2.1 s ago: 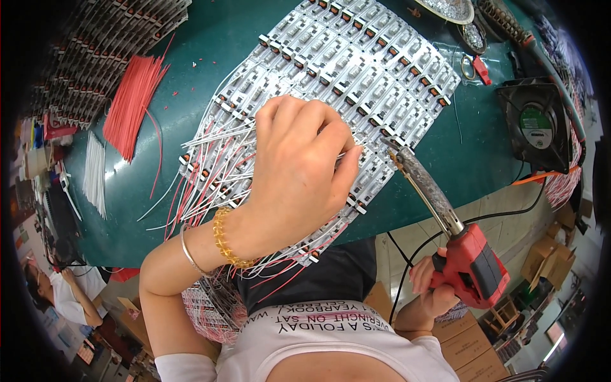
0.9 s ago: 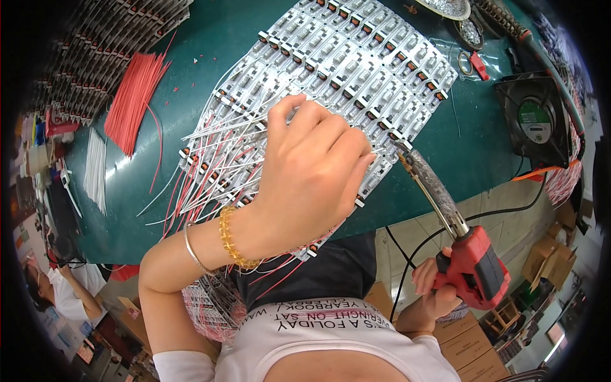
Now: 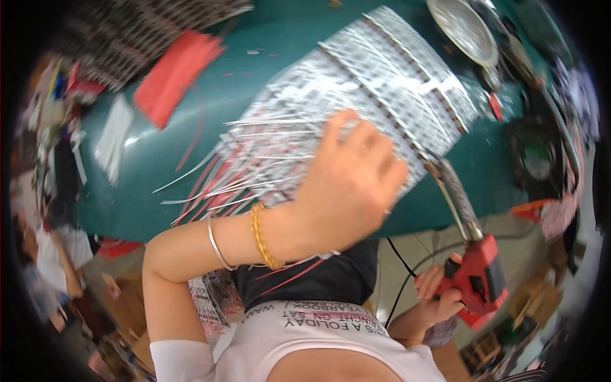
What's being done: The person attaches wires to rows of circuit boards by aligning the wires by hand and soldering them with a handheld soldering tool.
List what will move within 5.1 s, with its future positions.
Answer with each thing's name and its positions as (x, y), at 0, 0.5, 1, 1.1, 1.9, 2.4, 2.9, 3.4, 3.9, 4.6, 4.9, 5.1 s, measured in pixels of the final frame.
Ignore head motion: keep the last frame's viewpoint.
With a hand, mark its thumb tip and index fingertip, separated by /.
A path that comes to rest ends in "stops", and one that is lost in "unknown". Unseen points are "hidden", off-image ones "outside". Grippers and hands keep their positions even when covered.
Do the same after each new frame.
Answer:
red soldering gun: (476, 254) (481, 232) (479, 250) (474, 254) (462, 268) (478, 263) (481, 239) (497, 256) (449, 239) (431, 196) (424, 184) (419, 175)
white wire: hidden (125, 108) (251, 140) (330, 165) (327, 164) (327, 162) hidden hidden hidden hidden hidden hidden
small bunch of red wires: hidden hidden hidden hidden hidden hidden hidden hidden (231, 46) (188, 93) (230, 123) (237, 121)
left hand: (382, 174)/(384, 175) (135, 123)/(133, 119) (175, 120)/(174, 113) (328, 168)/(335, 164) (398, 179)/(401, 175) (398, 177)/(400, 175) (263, 138)/(251, 131) (215, 79)/(209, 75) (215, 66)/(219, 60) (193, 88)/(198, 87) (243, 120)/(237, 121) (253, 112)/(241, 117)
right hand: (456, 303)/(456, 250) (462, 275)/(462, 232) (456, 295)/(456, 245) (456, 302)/(455, 249) (449, 319)/(446, 266) (456, 311)/(453, 256) (451, 293)/(462, 230) (446, 323)/(477, 236) (411, 317)/(420, 253) (401, 272)/(419, 199) (395, 271)/(411, 194) (394, 260)/(410, 188)

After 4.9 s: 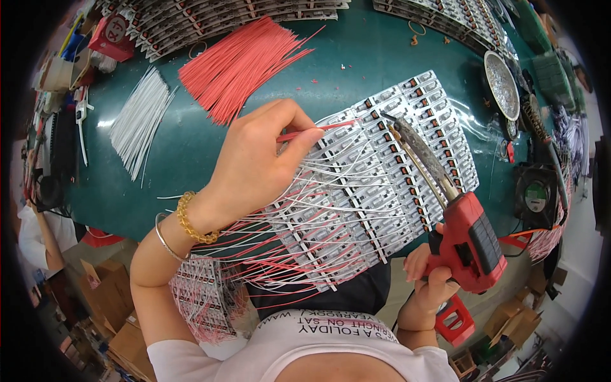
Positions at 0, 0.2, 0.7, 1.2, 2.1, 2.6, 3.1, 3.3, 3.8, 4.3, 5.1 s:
red soldering gun: (460, 211) (457, 204) (447, 192) (450, 197) (444, 193) (447, 196) (547, 206) (545, 172) (453, 213) (451, 209) (457, 212)
small bunch of red wires: (296, 135) (299, 131) (300, 122) (300, 123) (303, 123) (303, 124) (298, 102) (295, 89) (327, 129) stops
left hand: (312, 135)/(304, 134) (319, 128)/(305, 130) (322, 127)/(309, 129) (322, 127)/(309, 129) (321, 126)/(308, 128) (323, 126)/(308, 128) (303, 107)/(300, 108) (301, 96)/(302, 92) (337, 131)/(326, 129) stops
right hand: (444, 278)/(441, 218) (445, 270)/(441, 212) (447, 255)/(434, 218) (440, 259)/(434, 220) (428, 258)/(432, 218) (425, 258)/(433, 216) (516, 219)/(522, 197) (527, 188)/(523, 178) (443, 278)/(439, 223) (435, 272)/(436, 238) (434, 273)/(440, 230)

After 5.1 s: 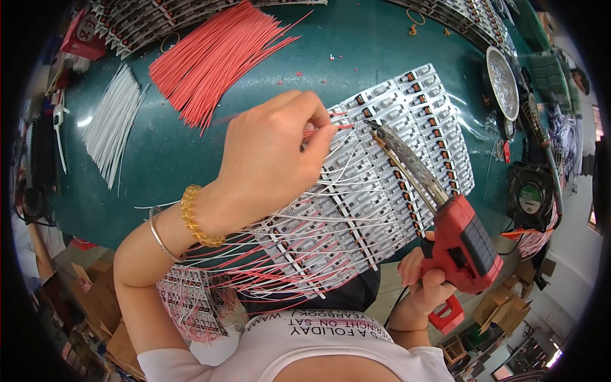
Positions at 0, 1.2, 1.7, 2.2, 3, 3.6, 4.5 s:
red soldering gun: (453, 215) (449, 231) (455, 241) (442, 238) (461, 247) (459, 248) (442, 246)
small bunch of red wires: (313, 132) (339, 142) (374, 149) (366, 156) (318, 158) (318, 158) hidden
small bunch of red wires: hidden hidden hidden hidden hidden (275, 62) (356, 162)
left hand: (326, 130)/(315, 128) (331, 142)/(328, 144) (352, 150)/(361, 141) (348, 153)/(346, 156) (322, 96)/(312, 79) (280, 68)/(275, 68) (352, 165)/(344, 169)
right hand: (427, 280)/(433, 232) (427, 287)/(430, 242) (439, 301)/(438, 243) (434, 299)/(432, 247) (441, 300)/(440, 245) (443, 296)/(439, 248) (423, 299)/(426, 257)

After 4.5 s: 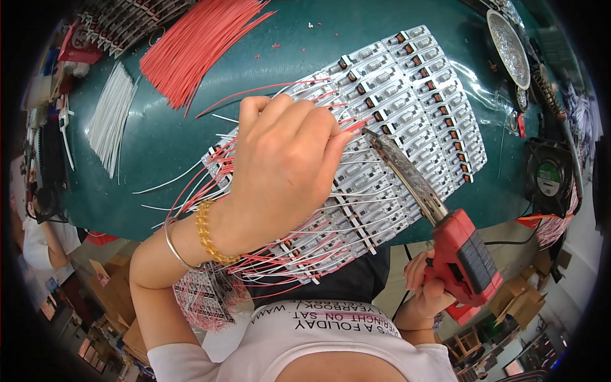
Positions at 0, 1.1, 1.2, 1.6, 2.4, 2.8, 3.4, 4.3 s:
red soldering gun: (452, 229) (458, 247) (456, 245) (454, 241) (457, 253) (457, 254) (468, 264) (462, 267)
small bunch of red wires: (344, 132) (353, 142) (352, 142) (354, 143) (360, 152) (362, 153) (369, 175) (369, 170)
left hand: (340, 137)/(330, 140) (347, 149)/(338, 157) (347, 149)/(338, 156) (345, 149)/(339, 158) (353, 164)/(342, 160) (353, 162)/(344, 161) (353, 171)/(347, 176) (357, 173)/(352, 184)
right hand: (429, 289)/(435, 242) (438, 305)/(437, 246) (440, 305)/(437, 250) (434, 299)/(435, 256) (440, 310)/(436, 252) (434, 308)/(435, 261) (449, 317)/(448, 256) (441, 317)/(440, 260)

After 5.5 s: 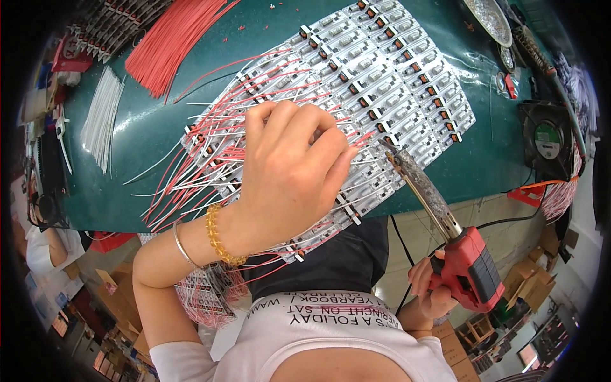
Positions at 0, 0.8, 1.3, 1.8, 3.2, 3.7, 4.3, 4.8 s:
red soldering gun: (462, 246) (456, 251) (452, 248) (454, 250) (454, 258) (452, 263) (454, 262) (451, 268)
small bunch of red wires: (350, 145) (357, 162) (357, 162) (354, 162) (367, 171) (367, 171) (367, 171) (378, 182)
left hand: (339, 151)/(335, 151) (347, 164)/(341, 169) (346, 165)/(341, 169) (346, 164)/(339, 167) (349, 174)/(355, 174) (349, 173)/(354, 176) (350, 171)/(353, 176) (362, 184)/(364, 185)
right hand: (445, 303)/(439, 241) (440, 305)/(435, 249) (436, 299)/(433, 252) (436, 301)/(435, 246) (439, 310)/(433, 255) (434, 310)/(432, 261) (437, 309)/(425, 273) (436, 310)/(434, 277)

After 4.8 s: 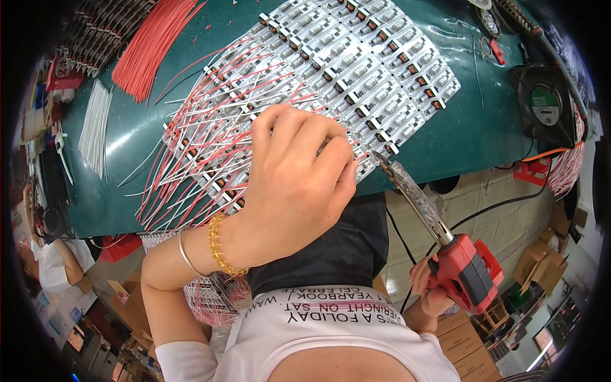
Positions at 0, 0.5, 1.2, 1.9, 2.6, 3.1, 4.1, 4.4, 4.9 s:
red soldering gun: (453, 253) (449, 250) (479, 244) (474, 233) (450, 258) (446, 257) (485, 210) (510, 195) (486, 159)
small bunch of red wires: (357, 160) (357, 160) (306, 166) (306, 166) hidden hidden hidden hidden hidden
red wire: hidden hidden hidden outside (361, 173) (359, 172) (274, 236) stops
left hand: (341, 165)/(341, 165) (339, 164)/(340, 164) (277, 91)/(269, 78) outside (342, 175)/(351, 173) (340, 175)/(347, 173) (256, 160)/(245, 141) (187, 31)/(175, 23) (173, 17)/(170, 20)
right hand: (437, 301)/(436, 264) (428, 298)/(430, 272) (457, 292)/(454, 233) (456, 277)/(450, 225) (438, 297)/(422, 286) (416, 285)/(417, 283) (460, 260)/(463, 198) (481, 254)/(488, 179) (452, 235)/(454, 177)

